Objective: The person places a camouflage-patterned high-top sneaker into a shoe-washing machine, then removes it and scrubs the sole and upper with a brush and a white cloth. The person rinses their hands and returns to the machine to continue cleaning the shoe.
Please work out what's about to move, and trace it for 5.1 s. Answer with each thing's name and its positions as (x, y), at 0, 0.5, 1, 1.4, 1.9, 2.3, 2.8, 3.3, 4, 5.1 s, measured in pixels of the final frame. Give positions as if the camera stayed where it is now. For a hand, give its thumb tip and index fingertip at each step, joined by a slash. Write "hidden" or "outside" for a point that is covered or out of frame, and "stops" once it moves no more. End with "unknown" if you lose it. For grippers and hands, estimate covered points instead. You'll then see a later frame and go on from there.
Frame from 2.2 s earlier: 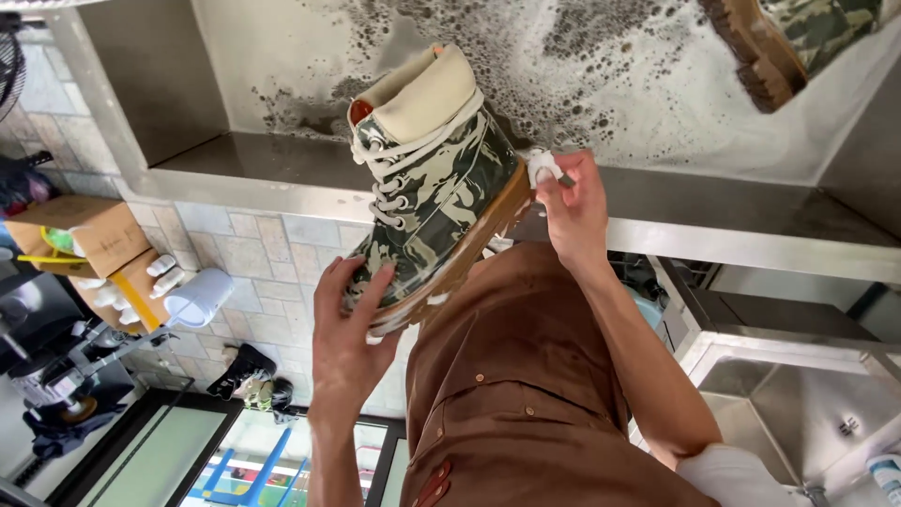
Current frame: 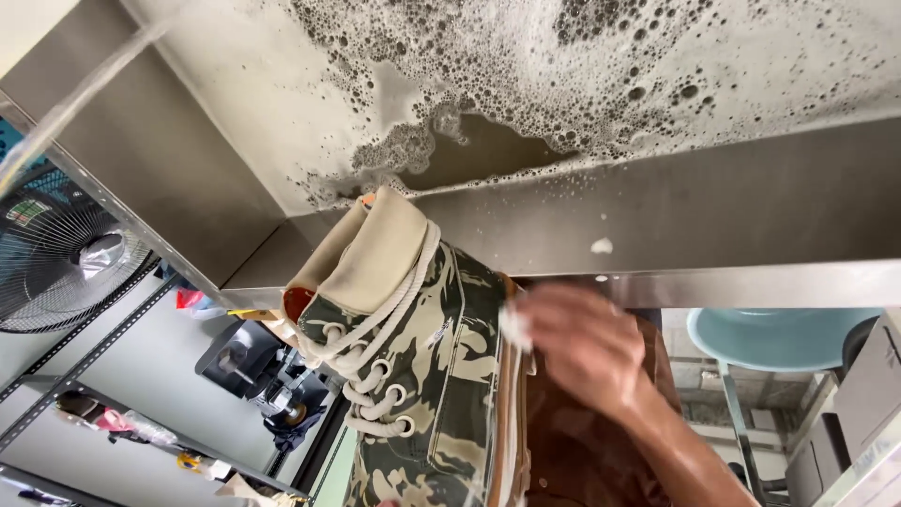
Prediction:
camouflage high-top sneaker: hidden hidden (415, 372) (406, 462) outside outside outside outside (536, 448) (803, 318)
small white cleaning sponge: (515, 327) (480, 475) (507, 341) (513, 493) outside outside outside outside outside (861, 367)
right hand: (544, 318)/(526, 324) (510, 444)/(500, 429) (545, 341)/(532, 349) (543, 476)/(521, 497) outside outside outside outside outside (835, 356)/outside

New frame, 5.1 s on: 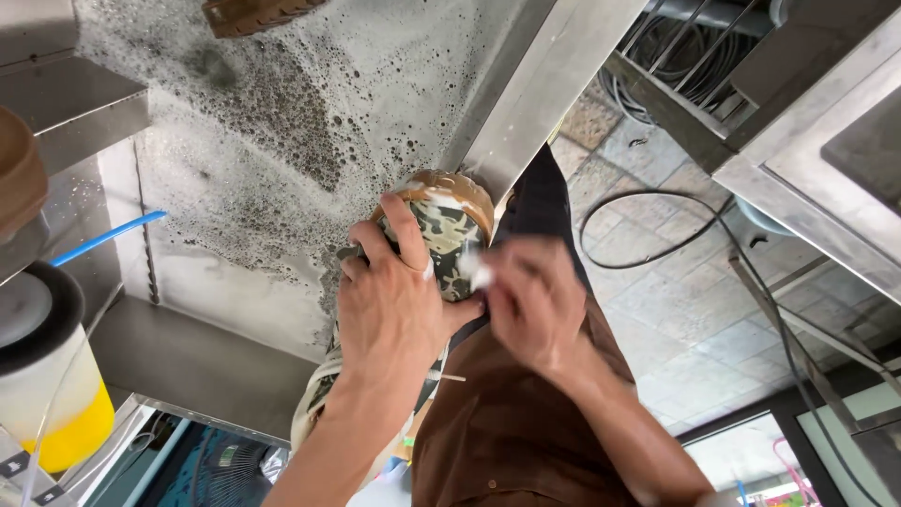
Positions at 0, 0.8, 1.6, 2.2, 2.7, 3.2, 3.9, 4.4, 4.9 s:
camouflage high-top sneaker: (439, 261) (440, 250) (439, 269) (410, 300) (405, 324) (398, 338) (210, 271) (280, 243) (304, 223)
small white cleaning sponge: (476, 269) (471, 248) (501, 248) (492, 160) (506, 221) (428, 414) (449, 180) (408, 67) (315, 55)
left hand: (477, 297)/(380, 194) (478, 302)/(382, 192) (484, 312)/(386, 188) (384, 494)/(356, 471) (423, 439)/(390, 419) (397, 460)/(386, 442) (252, 334)/(240, 337) (318, 308)/(312, 299) outside/(141, 470)
right hand: (488, 266)/(490, 252) (484, 252)/(481, 236) (516, 258)/(514, 245) (486, 206)/(496, 188) (510, 281)/(510, 281) (429, 493)/outside (393, 301)/(395, 273) (358, 121)/(373, 89) (170, 357)/(194, 230)

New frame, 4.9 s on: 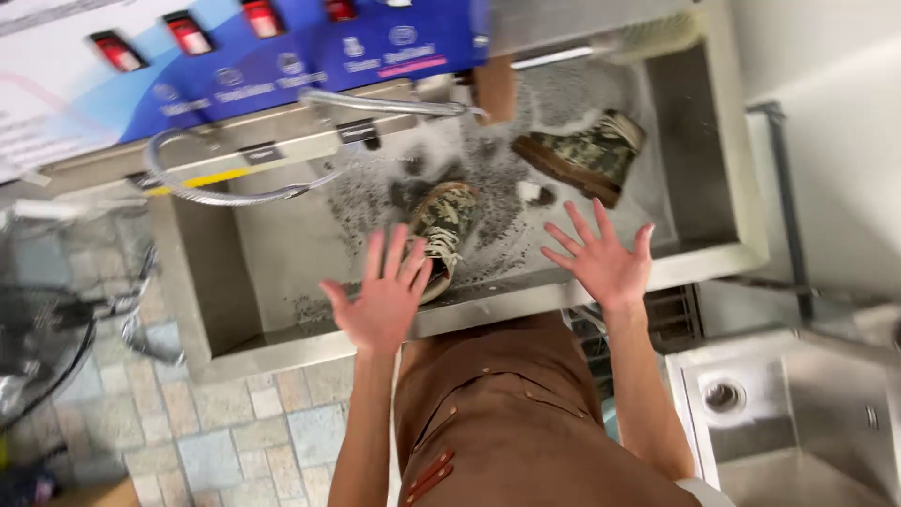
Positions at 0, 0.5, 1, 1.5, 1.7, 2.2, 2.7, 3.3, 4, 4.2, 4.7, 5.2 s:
left hand: (317, 277)/(383, 229) (449, 288)/(472, 293) (506, 376)/(510, 383) outside outside (827, 442)/(824, 449) (858, 496)/(873, 444) (850, 435)/(840, 421) (824, 444)/(795, 440) (814, 460)/(802, 455) outside/(879, 486) (855, 471)/(850, 471)
right hand: (655, 222)/(592, 197) outside outside outside outside outside (862, 440)/(829, 400) (825, 453)/(817, 429) (850, 460)/(830, 438) (866, 482)/(854, 470) (853, 498)/(835, 456) (824, 447)/(792, 432)

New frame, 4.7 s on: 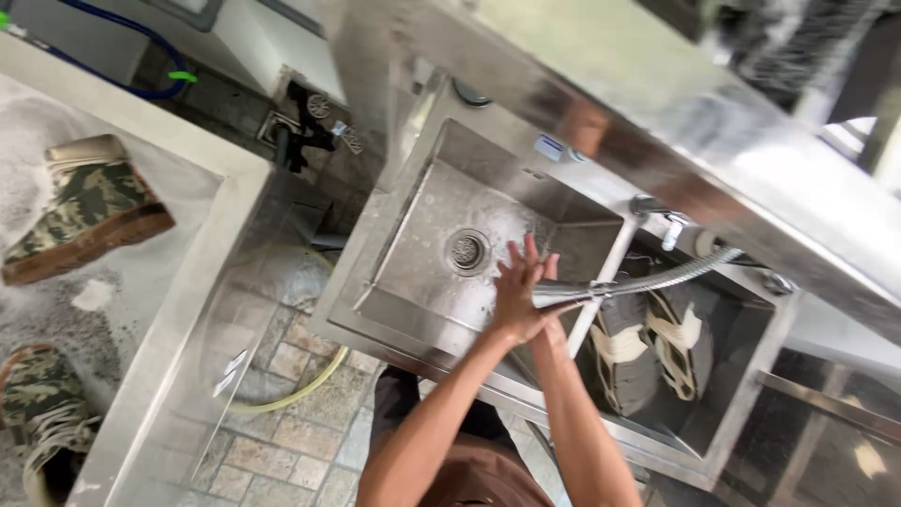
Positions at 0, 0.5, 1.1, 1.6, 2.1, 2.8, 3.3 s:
left hand: (575, 300)/(553, 246) (518, 263)/(533, 253) (520, 243)/(545, 259) (520, 275)/(513, 250) (527, 290)/(523, 289) (523, 266)/(510, 271) (534, 288)/(519, 274)
right hand: (551, 274)/(525, 246) (530, 235)/(506, 247) (516, 283)/(506, 277) (497, 268)/(488, 264) (504, 260)/(496, 274) (500, 294)/(498, 287) (512, 280)/(512, 276)

